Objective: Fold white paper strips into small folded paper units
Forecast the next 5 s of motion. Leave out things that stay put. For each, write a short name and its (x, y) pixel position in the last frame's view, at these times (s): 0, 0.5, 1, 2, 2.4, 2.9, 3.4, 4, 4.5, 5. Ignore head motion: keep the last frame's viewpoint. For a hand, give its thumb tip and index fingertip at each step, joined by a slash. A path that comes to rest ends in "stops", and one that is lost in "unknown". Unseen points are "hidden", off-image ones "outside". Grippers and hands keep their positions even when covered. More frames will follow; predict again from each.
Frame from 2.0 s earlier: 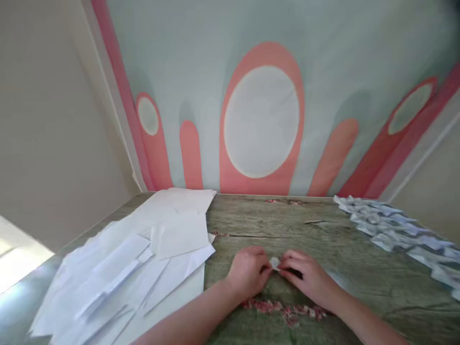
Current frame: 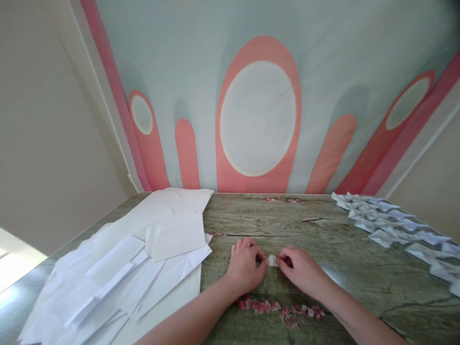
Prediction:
right hand: (280, 259)/(281, 267) (278, 258)/(283, 266) (278, 258)/(283, 264) (275, 259)/(280, 263) (274, 261)/(280, 266) (272, 262)/(271, 258) (276, 260)/(275, 248) (277, 259)/(273, 254) (275, 261)/(272, 254) (275, 261)/(278, 273)

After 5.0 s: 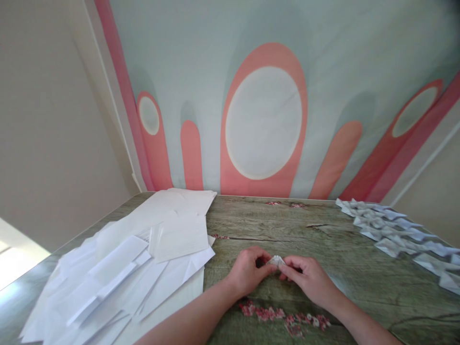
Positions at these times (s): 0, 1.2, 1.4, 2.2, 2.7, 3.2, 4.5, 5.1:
left hand: (275, 267)/(272, 266) (275, 265)/(273, 269) (275, 264)/(271, 268) (274, 267)/(273, 269) (277, 271)/(275, 262) (274, 267)/(273, 264) (265, 256)/(267, 258) (256, 255)/(261, 258)
right hand: (281, 266)/(283, 279) (282, 265)/(288, 285) (280, 267)/(283, 286) (283, 264)/(277, 264) (284, 262)/(281, 268) (282, 262)/(278, 265) (286, 257)/(286, 263) (292, 254)/(292, 259)

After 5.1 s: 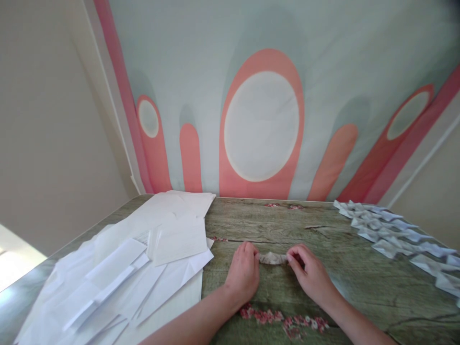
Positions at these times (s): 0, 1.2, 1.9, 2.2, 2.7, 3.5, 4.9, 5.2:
small folded white paper boat: (272, 259) (272, 260) (271, 258) (272, 256) (307, 230) (414, 259) hidden hidden
left hand: (254, 257)/(259, 260) (260, 256)/(263, 253) (262, 258)/(263, 252) (264, 255)/(263, 249) (263, 252)/(261, 247) (264, 254)/(263, 250) (260, 260)/(263, 254) (260, 262)/(261, 251)
right hand: (290, 256)/(290, 261) (287, 258)/(287, 262) (286, 258)/(282, 259) (287, 257)/(282, 258) (325, 233)/(319, 234) (432, 264)/(424, 264) (307, 288)/(297, 282) (289, 288)/(278, 279)

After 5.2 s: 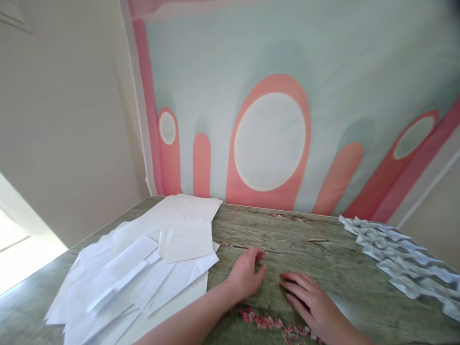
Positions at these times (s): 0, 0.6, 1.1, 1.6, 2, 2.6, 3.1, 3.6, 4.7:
white paper sheet with printed text: (188, 241) (188, 241) (191, 241) (199, 238) (251, 266) (290, 274) (282, 265) (280, 262) (278, 267)
left hand: (263, 268)/(264, 257) (208, 256)/(205, 231) (202, 255)/(200, 233) (197, 230)/(199, 235) (248, 233)/(249, 243) (281, 270)/(285, 273) (275, 274)/(273, 291) (261, 264)/(263, 249) unknown
right hand: (290, 296)/(280, 287) (291, 298)/(281, 288) (291, 299)/(281, 288) (291, 298)/(280, 288) (299, 285)/(292, 264) (309, 285)/(295, 280) (303, 285)/(301, 290) (304, 272)/(310, 286) (302, 274)/(302, 278)

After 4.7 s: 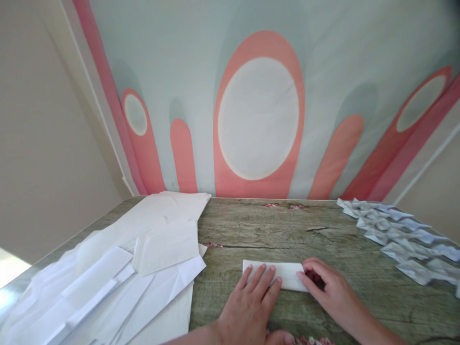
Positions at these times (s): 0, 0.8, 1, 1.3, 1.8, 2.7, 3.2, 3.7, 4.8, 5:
right hand: (302, 275)/(302, 279) (297, 288)/(289, 270) (296, 291)/(288, 271) (296, 289)/(288, 271) (295, 289)/(288, 275) (296, 290)/(289, 275) (297, 292)/(286, 276) (295, 295)/(281, 280) (284, 316)/(276, 283) (284, 315)/(275, 284)

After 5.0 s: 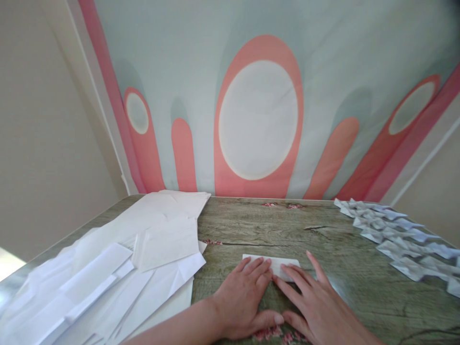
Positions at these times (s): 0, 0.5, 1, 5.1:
white paper sheet with printed text: (271, 267) (273, 266) (273, 267) (263, 274)
left hand: (285, 323)/(277, 275) (287, 326)/(280, 278) (288, 326)/(279, 276) (223, 313)/(237, 279)
right hand: (283, 308)/(274, 279) (287, 311)/(276, 276) (288, 311)/(276, 276) (278, 273)/(272, 272)

